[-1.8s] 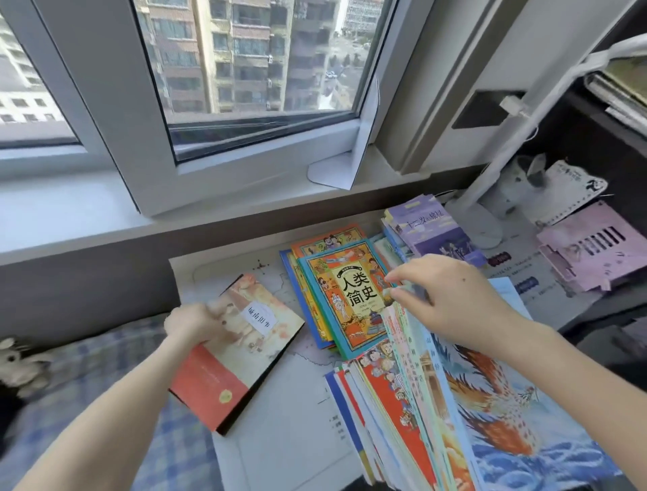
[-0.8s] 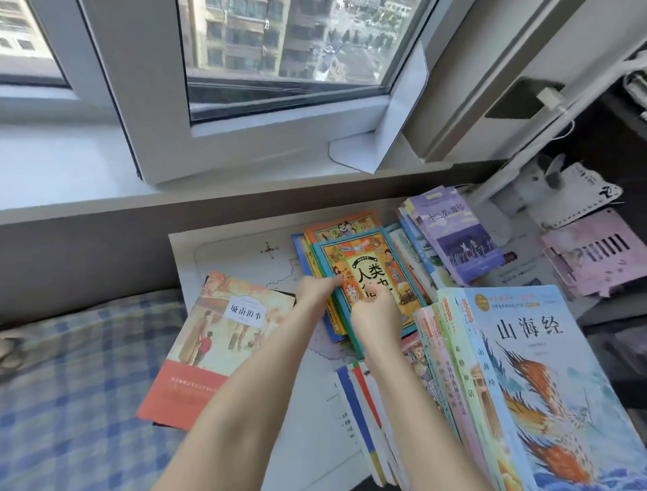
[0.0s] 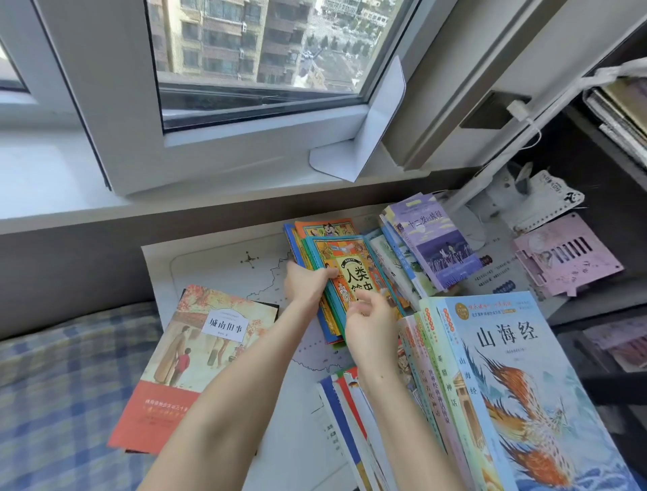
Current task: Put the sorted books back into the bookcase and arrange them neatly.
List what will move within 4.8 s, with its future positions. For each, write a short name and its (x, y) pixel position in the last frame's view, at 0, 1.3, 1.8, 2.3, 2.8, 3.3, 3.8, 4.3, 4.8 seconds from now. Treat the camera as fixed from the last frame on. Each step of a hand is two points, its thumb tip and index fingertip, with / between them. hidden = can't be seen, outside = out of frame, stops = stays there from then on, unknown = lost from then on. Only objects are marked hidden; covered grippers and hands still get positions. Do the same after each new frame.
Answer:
stack of thin books with teal-and-orange cover: (346, 281) (233, 427) (256, 384) (258, 395) (256, 406) (253, 449) hidden hidden outside
left hand: (339, 269)/(311, 265) (198, 387)/(186, 354) (203, 418)/(194, 328) (193, 416)/(184, 302) (212, 405)/(167, 288) (198, 410)/(184, 323) unknown
right hand: (357, 305)/(354, 286) (261, 345)/(292, 346) (274, 402)/(299, 341) (284, 396)/(300, 320) (287, 394)/(280, 343) (293, 384)/(306, 315) unknown

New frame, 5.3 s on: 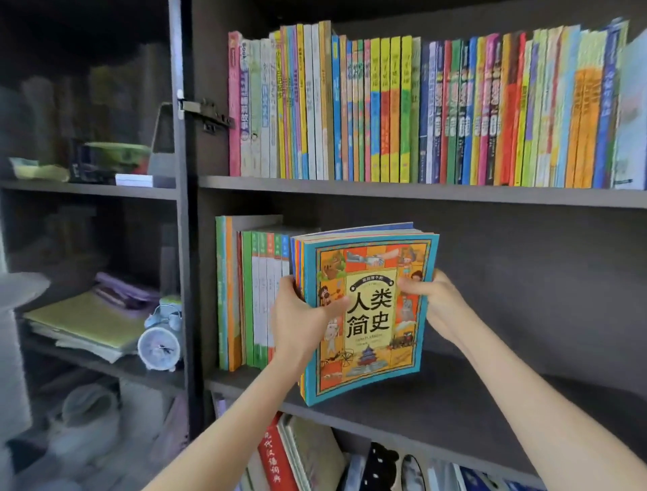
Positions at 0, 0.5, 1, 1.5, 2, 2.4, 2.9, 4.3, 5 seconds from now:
stack of thin books with teal-and-orange cover: (366, 314) (343, 316) (342, 315) (323, 307) (320, 307) (309, 301) stops
left hand: (350, 299)/(314, 282) (340, 303)/(305, 298) (327, 351)/(303, 305) (309, 327)/(295, 316) (299, 328)/(284, 337) (259, 345)/(244, 369) outside unknown
right hand: (392, 281)/(394, 269) (355, 289)/(351, 276) (301, 376)/(340, 305) (297, 359)/(332, 298) (291, 359)/(329, 300) (311, 330)/(309, 307) outside unknown

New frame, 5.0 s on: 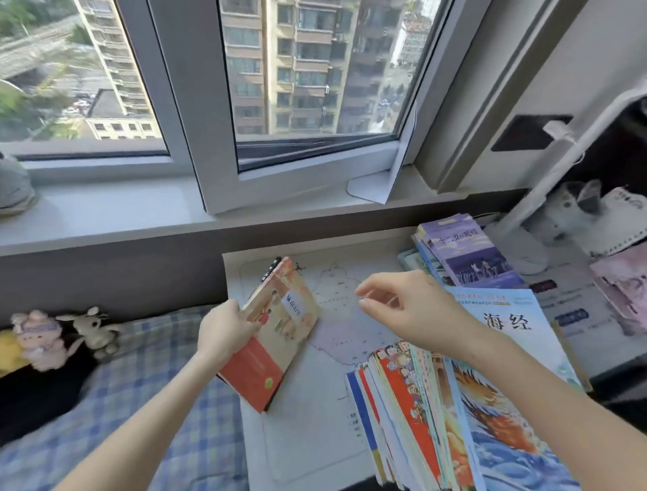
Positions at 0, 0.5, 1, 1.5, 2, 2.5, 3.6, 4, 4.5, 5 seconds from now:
cream-and-red book paired with a black book: (270, 336) hidden hidden hidden hidden outside outside outside hidden hidden
left hand: (257, 318)/(236, 320) outside unknown
right hand: (359, 297)/(351, 292) outside unknown

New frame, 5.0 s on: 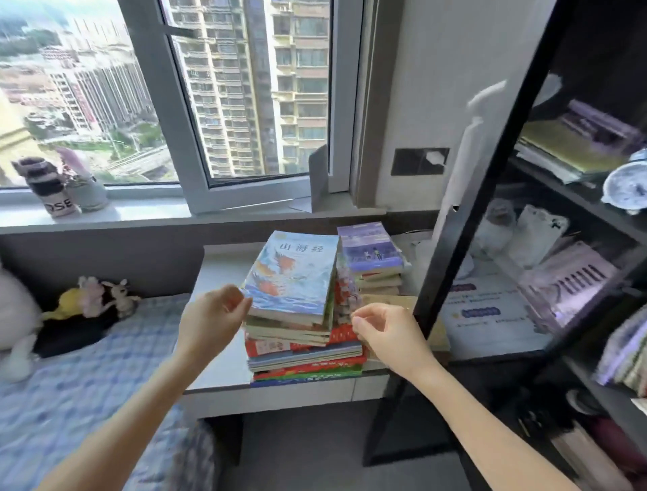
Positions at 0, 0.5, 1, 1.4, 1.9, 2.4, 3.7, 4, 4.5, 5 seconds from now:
stack of books with light blue phoenix cover: (293, 276) (289, 274) (288, 271) (239, 239) (211, 263) (215, 269) (217, 277) stops
red cartoon-covered box set: (303, 342) (303, 342) (303, 342) (303, 342) (303, 342) (303, 342) (302, 317) (298, 310) (299, 313) (288, 322)
left hand: (248, 299)/(242, 310) (258, 262)/(265, 291) (275, 254)/(276, 275) (225, 231)/(231, 241) (200, 259)/(206, 265) (216, 266)/(208, 271) (286, 279)/(276, 288) (214, 315)/(217, 329) (237, 352)/(243, 352) (238, 318)/(234, 328)
right hand: (351, 317)/(347, 318) (324, 256)/(335, 286) (300, 252)/(310, 268) (253, 232)/(259, 244) (219, 264)/(225, 269) (230, 255)/(232, 256) (336, 321)/(359, 325) (335, 315)/(344, 319) (335, 337)/(340, 347) (320, 341)/(329, 347)

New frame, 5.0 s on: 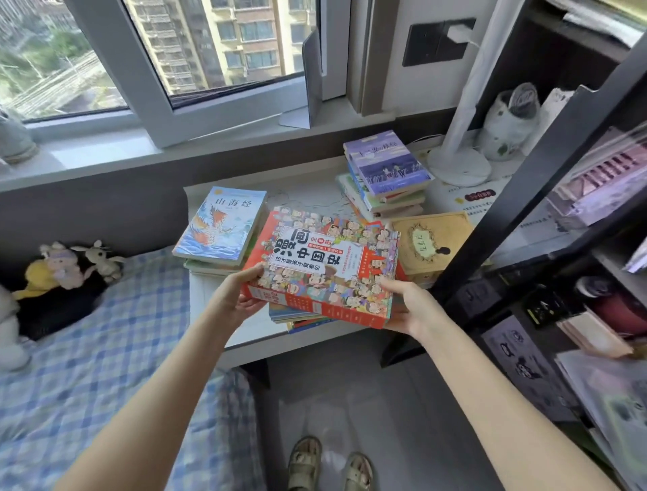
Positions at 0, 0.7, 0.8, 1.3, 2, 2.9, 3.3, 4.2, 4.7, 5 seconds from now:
red cartoon-covered box set: (323, 265) (475, 298) (594, 324) hidden outside outside outside outside outside outside
left hand: (267, 270)/(264, 282) (372, 272)/(375, 266) (435, 298)/(438, 285) unknown
right hand: (371, 282)/(376, 285) (611, 357)/(569, 332) outside unknown

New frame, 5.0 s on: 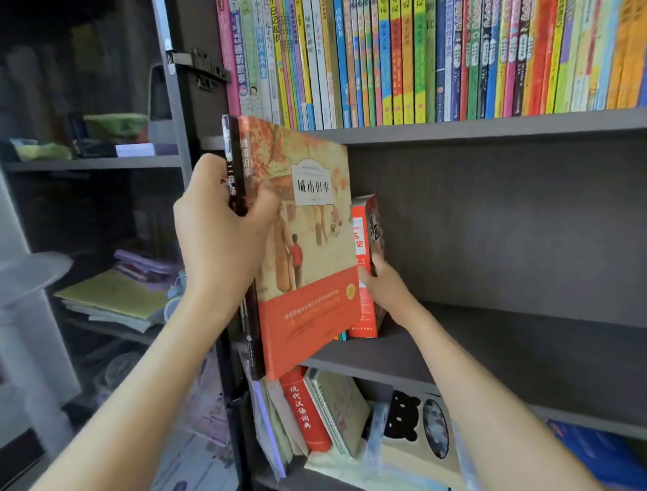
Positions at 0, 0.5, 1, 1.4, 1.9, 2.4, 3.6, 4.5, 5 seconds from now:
cream-and-red book paired with a black book: (298, 248) (501, 337) (579, 351) (571, 358) hidden hidden hidden hidden hidden
left hand: (263, 175)/(240, 191) (419, 276)/(409, 278) (424, 295)/(428, 287) (337, 329)/(343, 321) outside unknown
right hand: (355, 262)/(358, 252) (525, 314)/(520, 312) (612, 339)/(625, 348) (381, 300)/(378, 297) outside outside outside outside outside

